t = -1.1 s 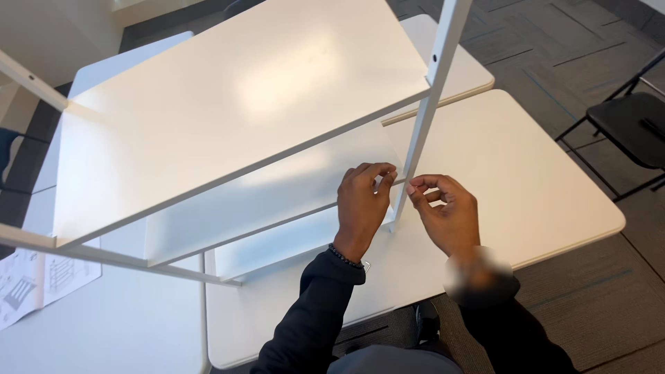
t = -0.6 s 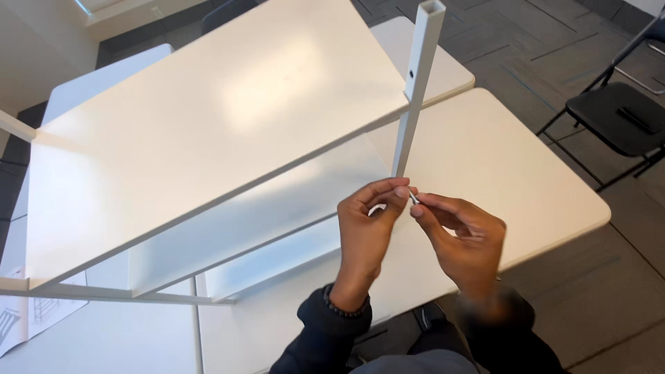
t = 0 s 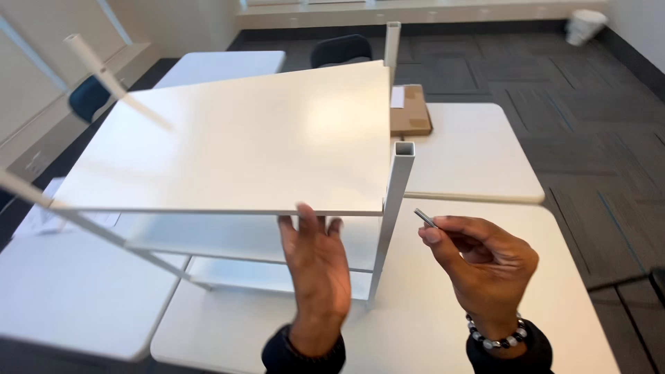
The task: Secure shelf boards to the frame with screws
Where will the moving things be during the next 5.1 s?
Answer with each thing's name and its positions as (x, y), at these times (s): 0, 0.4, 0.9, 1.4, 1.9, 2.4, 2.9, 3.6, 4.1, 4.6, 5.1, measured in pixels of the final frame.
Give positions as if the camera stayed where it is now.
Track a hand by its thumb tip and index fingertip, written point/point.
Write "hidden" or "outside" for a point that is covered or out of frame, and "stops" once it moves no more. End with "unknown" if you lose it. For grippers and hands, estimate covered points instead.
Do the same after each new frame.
white shelf board: (244, 145) (257, 138) (247, 142) (237, 137) (235, 133) (232, 125) (231, 124) (230, 125) (226, 126) (207, 108) (212, 116)
small metal screw: (425, 218) (421, 185) (417, 192) (424, 196) (419, 192) (413, 187) (408, 183) (407, 182) (406, 182) hidden hidden
left hand: (303, 208)/(294, 197) (323, 164)/(299, 158) (319, 153)/(282, 139) (320, 150)/(284, 137) (322, 147)/(287, 138) (317, 145)/(286, 144) (318, 149)/(282, 141) (318, 149)/(272, 134) (314, 148)/(273, 138) (315, 141)/(279, 128) (318, 143)/(286, 134)
right hand: (427, 232)/(438, 220) (432, 196)/(436, 184) (419, 201)/(427, 181) (420, 197)/(433, 181) (425, 178)/(426, 195) (417, 168)/(415, 204) (427, 189)/(414, 182) (419, 181)/(411, 180) (428, 172)/(406, 191) (417, 169)/(417, 206) (415, 179)/(408, 182)

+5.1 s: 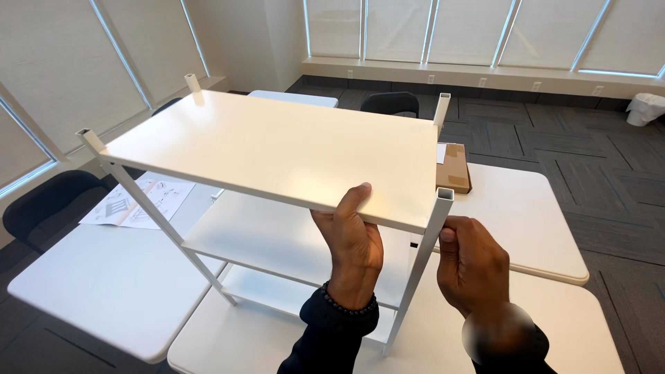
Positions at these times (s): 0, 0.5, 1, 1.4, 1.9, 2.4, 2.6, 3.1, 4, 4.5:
white shelf board: (286, 151) (290, 152) (290, 153) (291, 154) (291, 154) (292, 154) (291, 154) (292, 153) (294, 153) (309, 163)
right hand: (450, 229)/(443, 231) (453, 229)/(452, 227) (466, 219)/(447, 236) (459, 214)/(445, 242) (463, 215)/(444, 237) (461, 219)/(447, 246) (449, 231)/(447, 224) (451, 228)/(446, 226) (453, 227)/(444, 226) (453, 220)/(444, 247)

